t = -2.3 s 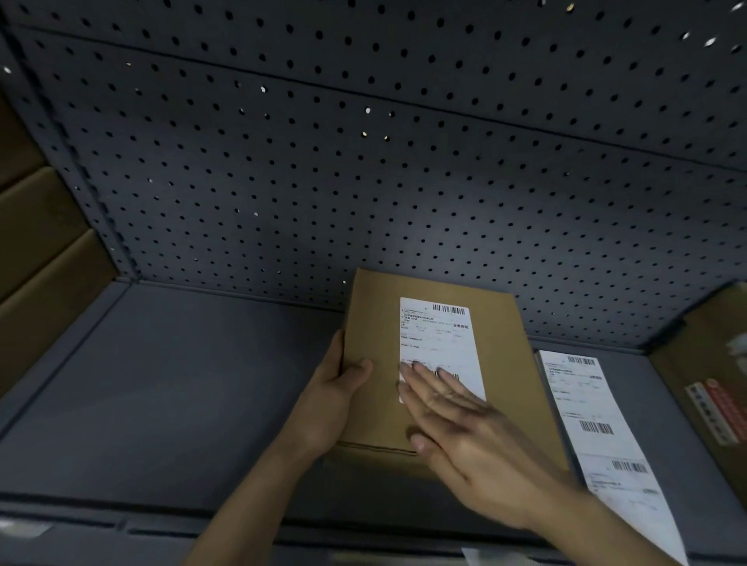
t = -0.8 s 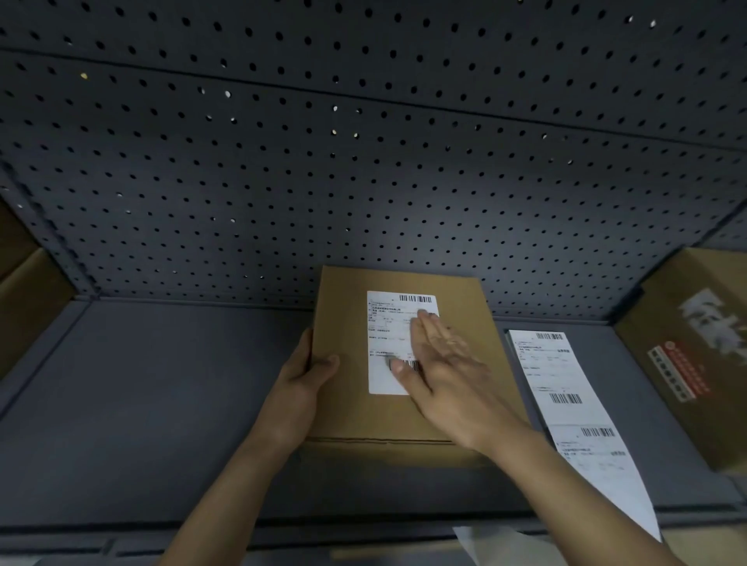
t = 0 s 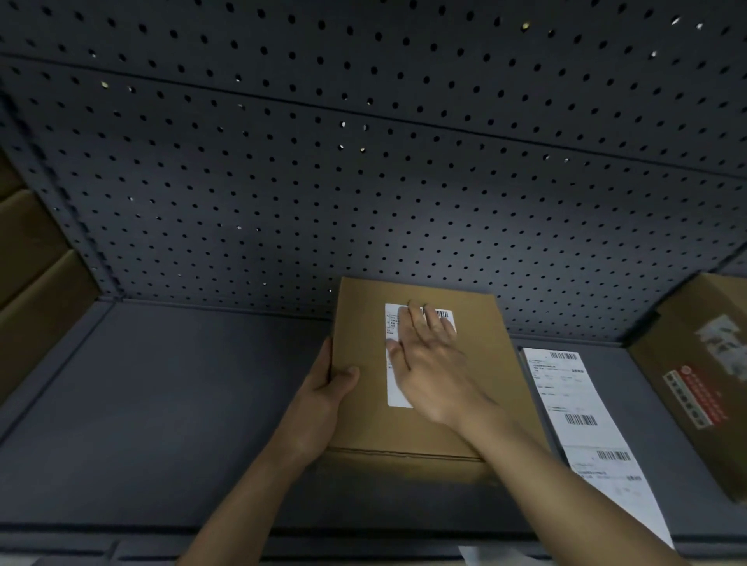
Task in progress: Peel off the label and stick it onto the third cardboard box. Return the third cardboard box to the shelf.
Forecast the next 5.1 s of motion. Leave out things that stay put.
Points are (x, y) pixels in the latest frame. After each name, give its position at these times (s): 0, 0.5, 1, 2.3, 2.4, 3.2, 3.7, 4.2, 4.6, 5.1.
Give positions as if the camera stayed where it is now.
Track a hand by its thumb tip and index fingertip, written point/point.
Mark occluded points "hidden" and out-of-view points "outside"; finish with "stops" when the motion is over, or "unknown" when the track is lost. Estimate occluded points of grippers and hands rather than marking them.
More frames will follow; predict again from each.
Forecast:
brown cardboard box: (426, 373) (426, 373) (426, 373) (540, 475) (618, 516) outside outside outside outside outside
left hand: (353, 365)/(349, 330) (355, 364)/(341, 332) (353, 366)/(344, 332) (468, 479)/(486, 417) (572, 543)/(600, 480) outside outside outside outside outside
right hand: (393, 338)/(405, 303) (375, 337)/(386, 301) (398, 329)/(414, 299) (711, 538)/(720, 477) outside outside outside outside outside outside

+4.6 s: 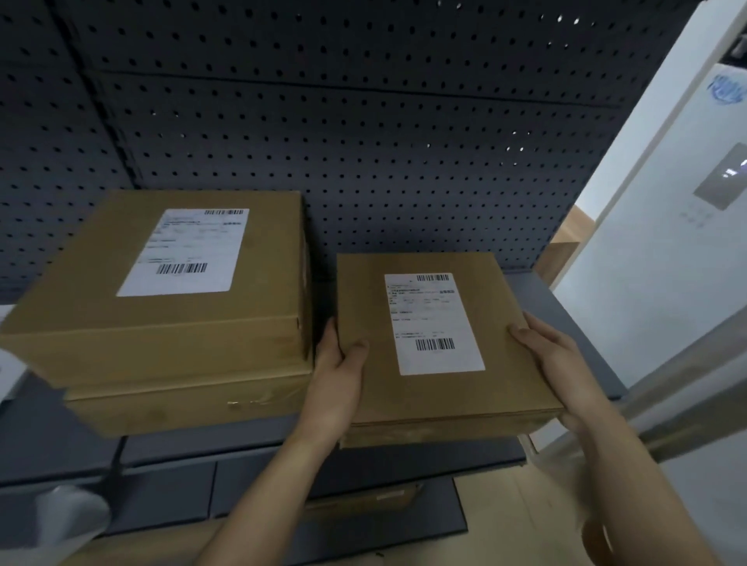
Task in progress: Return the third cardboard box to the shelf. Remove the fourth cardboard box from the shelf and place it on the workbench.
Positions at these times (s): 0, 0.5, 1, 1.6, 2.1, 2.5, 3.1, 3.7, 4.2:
brown cardboard box: (434, 341) (421, 336) (404, 324) (410, 320) stops
left hand: (364, 333)/(337, 308) (374, 320)/(345, 305) (361, 311)/(330, 294) (374, 372)/(375, 348) outside outside outside unknown
right hand: (511, 325)/(499, 309) (500, 310)/(488, 298) (488, 299)/(479, 285) (456, 311)/(442, 300) outside outside outside outside unknown

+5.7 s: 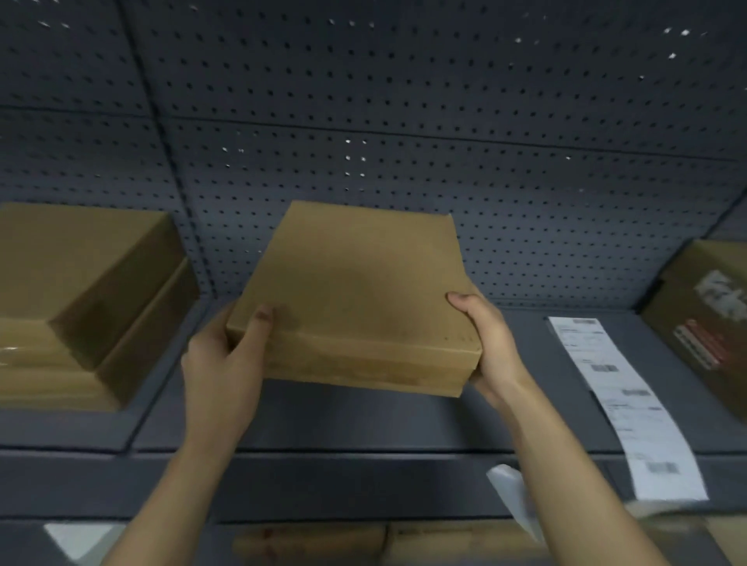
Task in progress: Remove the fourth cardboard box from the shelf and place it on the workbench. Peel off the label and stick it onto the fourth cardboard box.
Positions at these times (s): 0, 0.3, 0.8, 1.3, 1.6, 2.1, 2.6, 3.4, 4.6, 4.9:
brown cardboard box: (362, 294) (426, 329) (424, 334) (426, 345) stops
white shipping label: (654, 441) (654, 441) (654, 441) (654, 441) (654, 441) (652, 439) (664, 434) (684, 426) (720, 310) (674, 311)
strip of labels on backing paper: (624, 397) (624, 397) (624, 397) (624, 397) (624, 397) (622, 401) (628, 395) (650, 491) (618, 430) (628, 407)
left hand: (263, 303)/(264, 346) (353, 345)/(359, 349) (365, 359)/(365, 346) (385, 355)/(375, 330) (560, 420)/(572, 418) (653, 523)/(634, 501) (664, 499)/(672, 493) (670, 476)/(691, 426) (661, 471)/(651, 422) (650, 385)/(651, 385)
right hand: (451, 299)/(439, 277) (505, 329)/(483, 307) (490, 340)/(475, 317) (520, 351)/(517, 338) (635, 422)/(624, 411) (697, 479)/(696, 462) (682, 496)/(668, 473) (722, 410)/(714, 415) outside outside

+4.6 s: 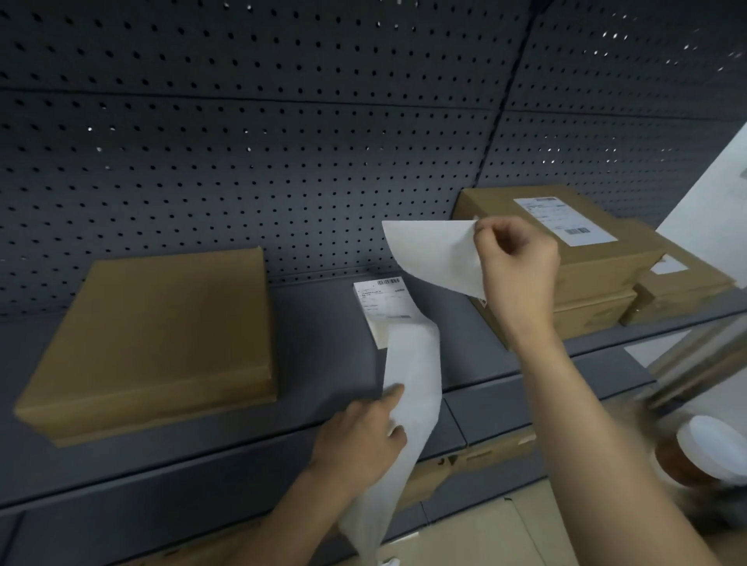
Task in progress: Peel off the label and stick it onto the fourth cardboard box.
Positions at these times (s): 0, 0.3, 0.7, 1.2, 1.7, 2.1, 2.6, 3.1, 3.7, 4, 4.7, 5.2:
white shipping label: (439, 253) (376, 262) (196, 270) (80, 281) (121, 284) (126, 286) (136, 292) (146, 297) (148, 304) (162, 313) stops
strip of labels on backing paper: (411, 379) (422, 350) stops
left hand: (402, 417)/(402, 371) (351, 341)/(360, 340) (186, 266)/(238, 278) (83, 286)/(110, 277) (98, 295)/(126, 289) (108, 305)/(96, 267) (128, 331)/(108, 269) (135, 339)/(103, 260) (135, 328)/(73, 262) (140, 306)/(83, 254) (112, 272)/(86, 263) (79, 334)/(74, 307)
right hand: (486, 229)/(473, 230) (424, 246)/(414, 247) (240, 320)/(229, 307) (124, 321)/(138, 309) (179, 283)/(178, 290) (182, 296)/(183, 295) (179, 323)/(186, 305) (187, 329)/(187, 308) (179, 325)/(207, 291) (182, 305)/(222, 266) (193, 268)/(213, 255) (110, 358)/(113, 321)

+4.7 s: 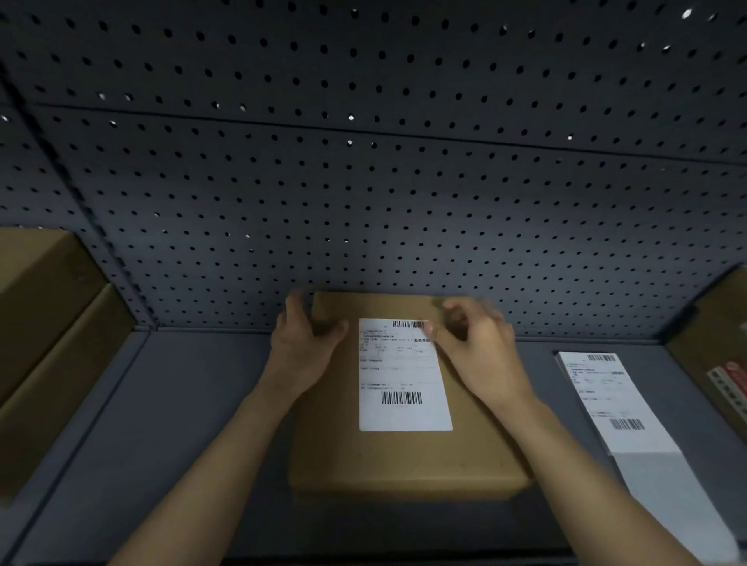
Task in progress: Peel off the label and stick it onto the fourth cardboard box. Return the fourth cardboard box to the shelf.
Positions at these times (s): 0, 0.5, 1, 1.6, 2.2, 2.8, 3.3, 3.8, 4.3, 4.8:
brown cardboard box: (403, 391) (403, 391) (403, 391) (403, 391) (403, 391) (403, 391) (403, 391) (398, 394) (401, 410) (603, 520)
left hand: (350, 317)/(319, 297) (321, 382)/(308, 346) (321, 382)/(312, 346) (320, 388)/(325, 364) (319, 381)/(312, 349) (318, 381)/(309, 348) (318, 384)/(313, 354) (322, 383)/(325, 360) (320, 408)/(325, 365) (477, 497)/(486, 428)
right hand: (426, 324)/(440, 309) (383, 443)/(359, 379) (357, 349)/(362, 306) (358, 373)/(367, 328) (391, 374)/(380, 335) (359, 357)/(364, 312) (338, 535)/(339, 405) (425, 365)/(454, 317) (485, 434)/(482, 401) outside

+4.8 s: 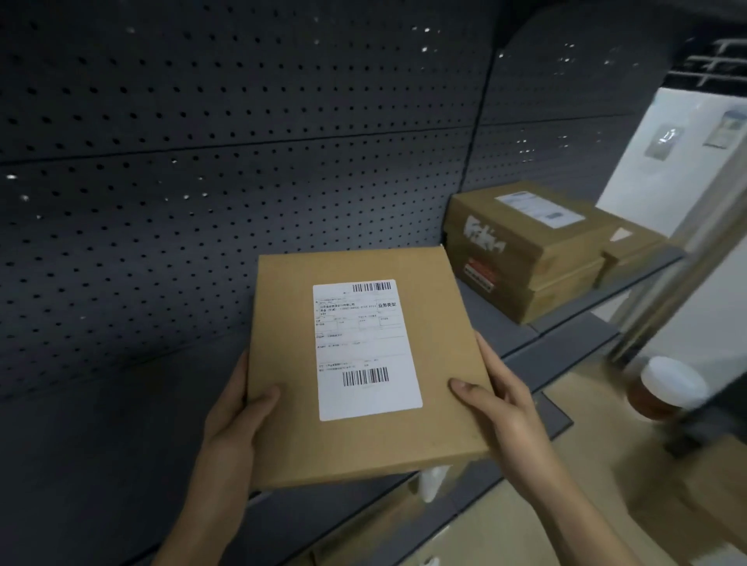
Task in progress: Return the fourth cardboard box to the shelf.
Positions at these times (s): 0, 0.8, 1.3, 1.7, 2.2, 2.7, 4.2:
brown cardboard box: (364, 362) outside outside (742, 222) (666, 199) (635, 199) hidden
left hand: (277, 384)/(272, 337) (689, 347)/(660, 304) (713, 268)/(696, 235) (699, 230)/(686, 205) (638, 209)/(615, 194) (619, 203)/(587, 198) (720, 499)/(683, 488)
right hand: (453, 382)/(463, 325) outside outside outside (704, 197)/(694, 178) (656, 193)/(651, 181) (617, 370)/(582, 366)

